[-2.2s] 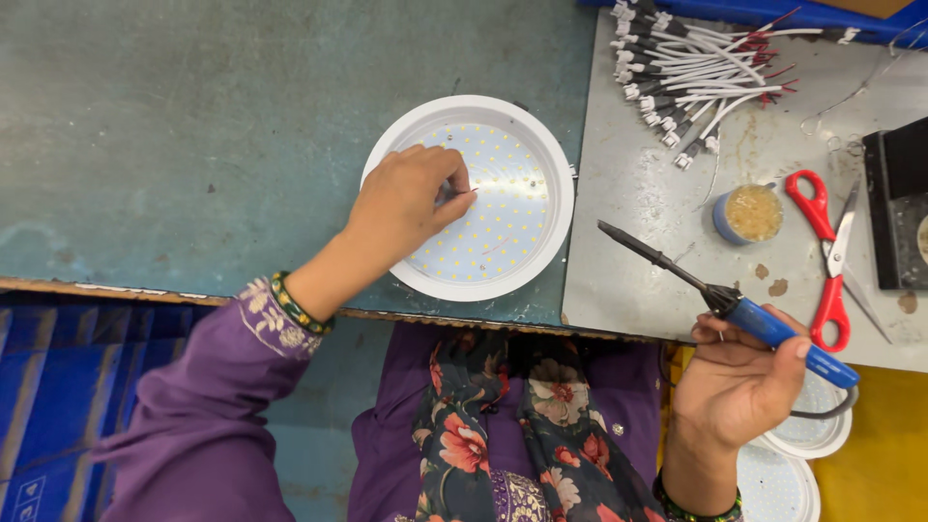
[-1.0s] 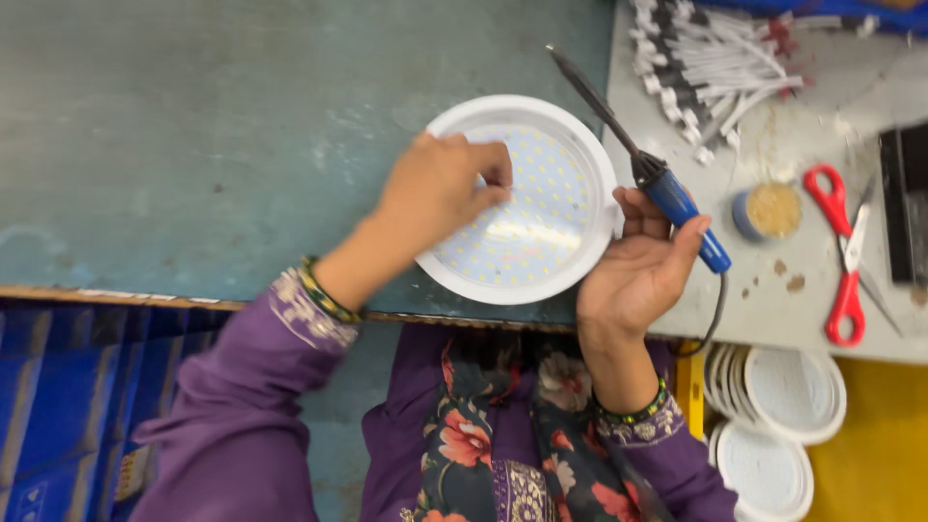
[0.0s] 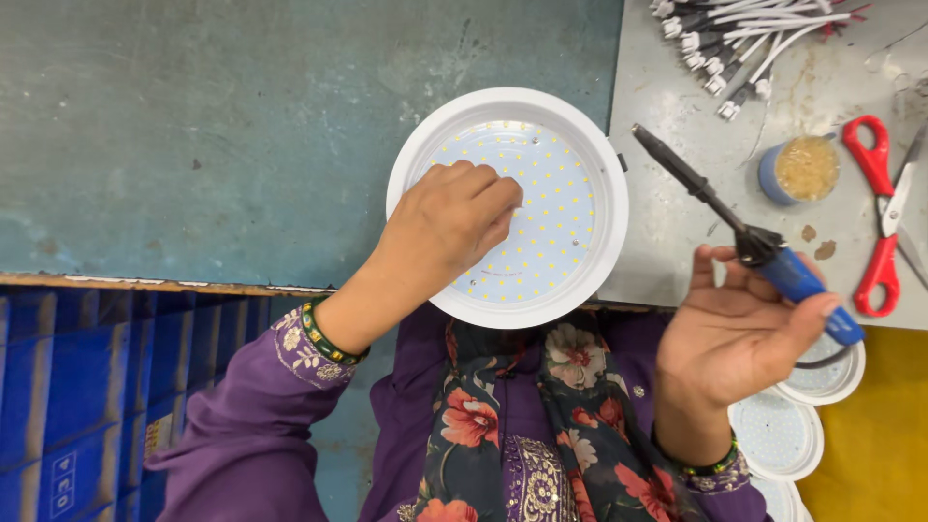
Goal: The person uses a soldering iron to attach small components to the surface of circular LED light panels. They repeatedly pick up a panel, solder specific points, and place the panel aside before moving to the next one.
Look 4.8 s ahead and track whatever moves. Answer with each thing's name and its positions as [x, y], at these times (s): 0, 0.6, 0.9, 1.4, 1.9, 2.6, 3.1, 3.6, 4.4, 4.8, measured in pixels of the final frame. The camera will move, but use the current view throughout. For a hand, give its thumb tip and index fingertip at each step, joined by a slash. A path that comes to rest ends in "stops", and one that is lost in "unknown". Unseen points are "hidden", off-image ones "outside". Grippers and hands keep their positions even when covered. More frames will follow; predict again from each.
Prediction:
blue soldering iron: [761, 249] [778, 244] [744, 257] [689, 262] [668, 257] [660, 255] [692, 259] [845, 301] [873, 324] [848, 314]
round white LED panel: [508, 207] [510, 199] [510, 199] [510, 199] [510, 199] [510, 199] [510, 199] [526, 173] [552, 169] [552, 169]
left hand: [505, 214]/[510, 204] [505, 220]/[503, 208] [505, 222]/[504, 209] [504, 220]/[498, 211] [499, 224]/[499, 216] [500, 223]/[498, 217] [494, 228]/[495, 220] [415, 259]/[446, 224] [611, 175]/[618, 143] [532, 192]/[532, 178]
right hand: [831, 314]/[783, 272] [869, 311]/[819, 264] [839, 311]/[811, 269] [789, 309]/[783, 267] [768, 298]/[760, 257] [757, 292]/[747, 248] [803, 318]/[789, 265] outside/[922, 319] outside outside/[903, 338]

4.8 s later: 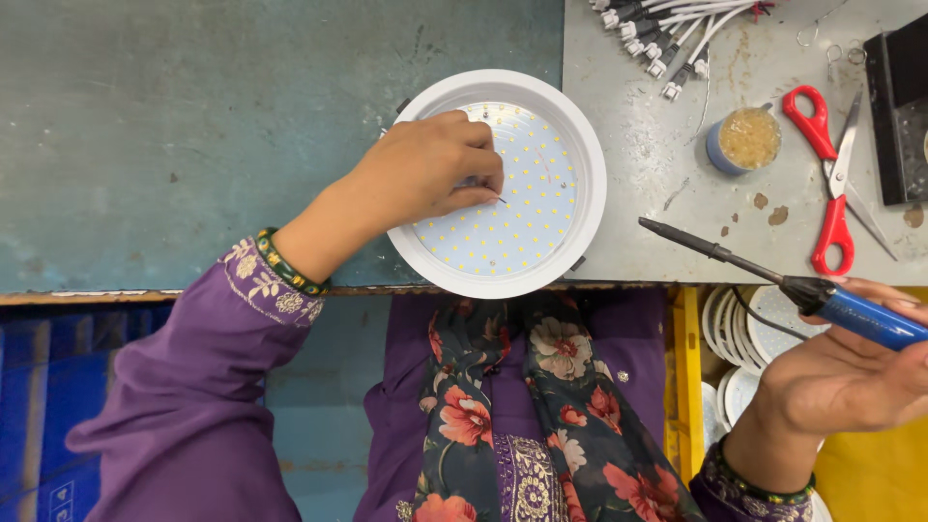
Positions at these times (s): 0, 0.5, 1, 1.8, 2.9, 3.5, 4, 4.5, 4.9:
blue soldering iron: [815, 296] [814, 296] [801, 324] [791, 295] [738, 273] [653, 288] [629, 285] [619, 281] [617, 279]
round white LED panel: [493, 183] [493, 183] [481, 191] [497, 204] [480, 221] stops
left hand: [486, 203]/[485, 190] [484, 174]/[495, 152] [405, 94]/[408, 76] [400, 183]/[391, 160] [470, 236]/[470, 224] [458, 234]/[469, 217] [466, 238]/[469, 219] stops
right hand: outside/[872, 316] [924, 362]/[863, 312] [911, 369]/[870, 332] [887, 361]/[850, 320] [819, 323]/[771, 284] [768, 331]/[735, 283] [744, 328]/[720, 278] [735, 328]/[714, 278] [730, 326]/[712, 276]

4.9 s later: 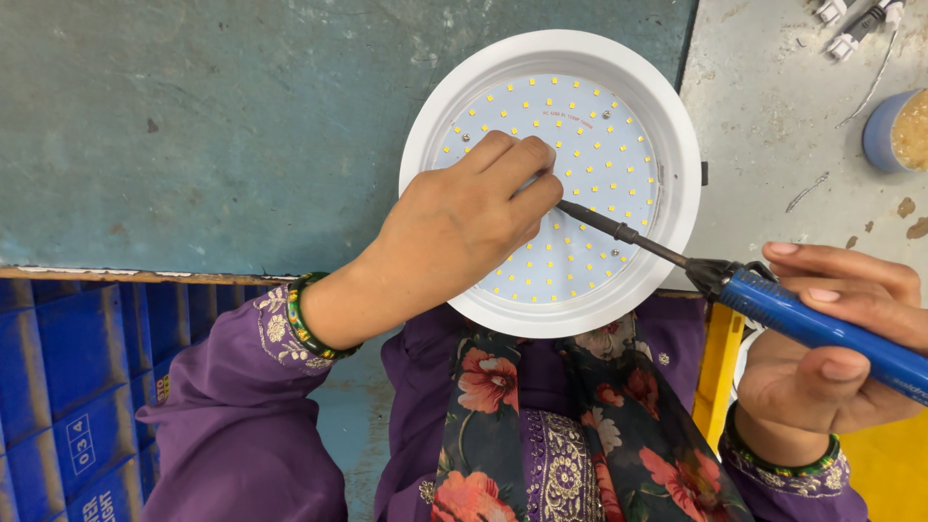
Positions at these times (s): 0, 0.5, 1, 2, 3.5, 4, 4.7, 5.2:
blue soldering iron: [725, 283] [718, 286] [803, 304] outside outside outside outside outside
round white LED panel: [550, 183] [550, 183] [550, 183] outside outside stops
round white LED panel: hidden hidden hidden hidden hidden outside [501, 107] [494, 122]
left hand: [532, 214]/[546, 191] [530, 218]/[546, 194] [529, 219]/[539, 200] outside outside outside [416, 154]/[413, 95] [479, 126]/[482, 106]
right hand: [900, 388]/[870, 304] [898, 398]/[872, 313] outside/[914, 322] outside outside outside outside outside

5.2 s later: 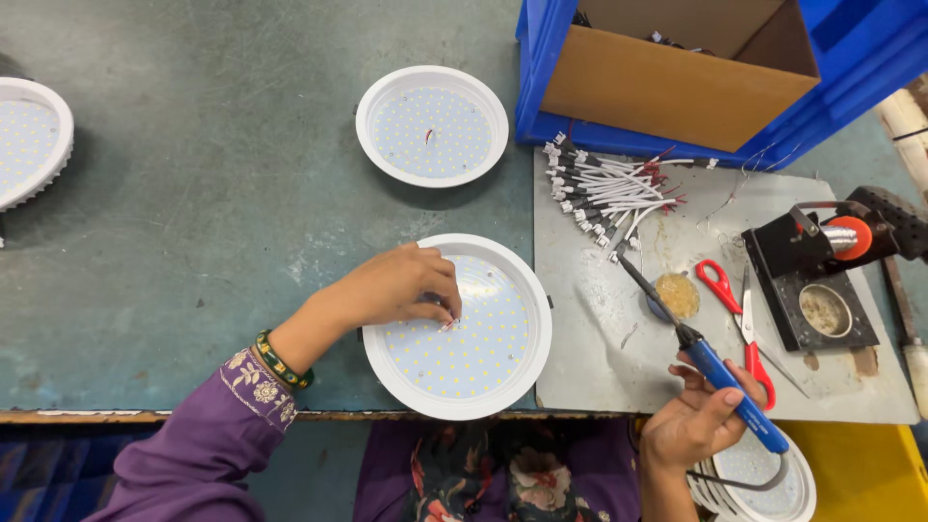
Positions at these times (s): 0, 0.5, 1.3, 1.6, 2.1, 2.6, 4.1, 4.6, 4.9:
blue soldering iron: [695, 344] [697, 337] outside outside outside outside stops
left hand: [449, 325]/[450, 317] [462, 313]/[450, 306] [467, 319]/[465, 302] [471, 325]/[468, 306] [481, 324]/[480, 309] [485, 331]/[482, 316] unknown
right hand: [744, 392]/[733, 366] [742, 392]/[734, 367] outside outside outside [732, 385]/[749, 376] [560, 389]/[550, 373] [538, 370]/[545, 344] [551, 376]/[545, 347]

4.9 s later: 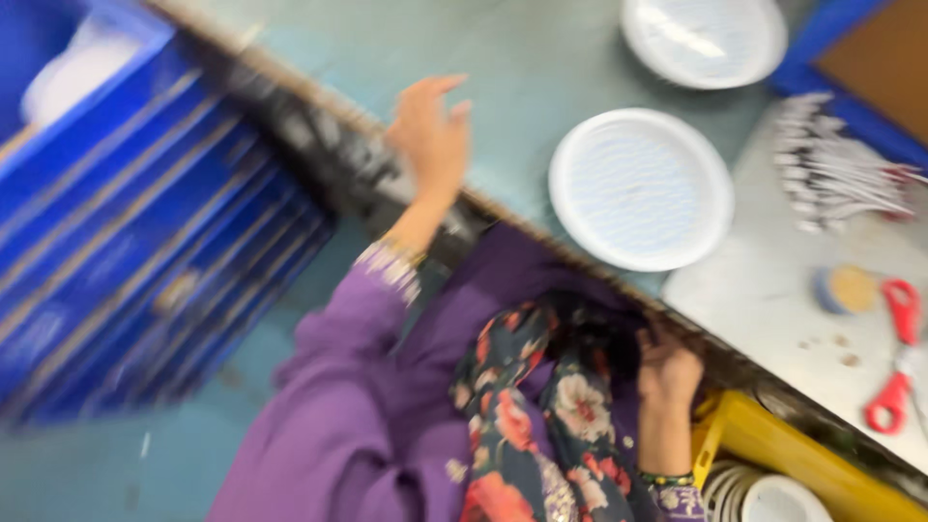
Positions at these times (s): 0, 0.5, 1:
left hand: [463, 105]/[451, 80] outside outside
right hand: [675, 328]/[681, 302] [812, 380]/[803, 373] [824, 308]/[874, 312]

